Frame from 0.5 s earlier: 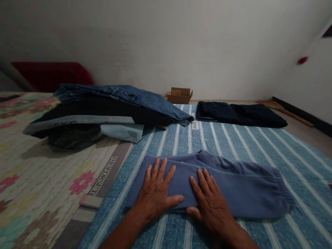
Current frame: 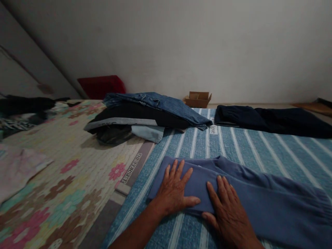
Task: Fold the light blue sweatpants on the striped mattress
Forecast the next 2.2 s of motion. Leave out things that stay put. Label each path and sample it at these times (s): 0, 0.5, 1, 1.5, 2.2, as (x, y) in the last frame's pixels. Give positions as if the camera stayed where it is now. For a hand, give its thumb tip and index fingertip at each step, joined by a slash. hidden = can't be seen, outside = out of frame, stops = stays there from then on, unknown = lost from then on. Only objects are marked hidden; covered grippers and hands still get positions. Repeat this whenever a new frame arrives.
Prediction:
light blue sweatpants: (233, 195) (239, 197) (236, 192) (225, 187) (219, 187)
left hand: (197, 202)/(192, 170) (195, 185)/(185, 163) (188, 178)/(178, 160) (218, 183)/(224, 174) (226, 187)/(232, 179)
right hand: (206, 210)/(207, 185) (204, 208)/(206, 183) (201, 208)/(206, 180) (202, 204)/(208, 178) (308, 209)/(315, 201)

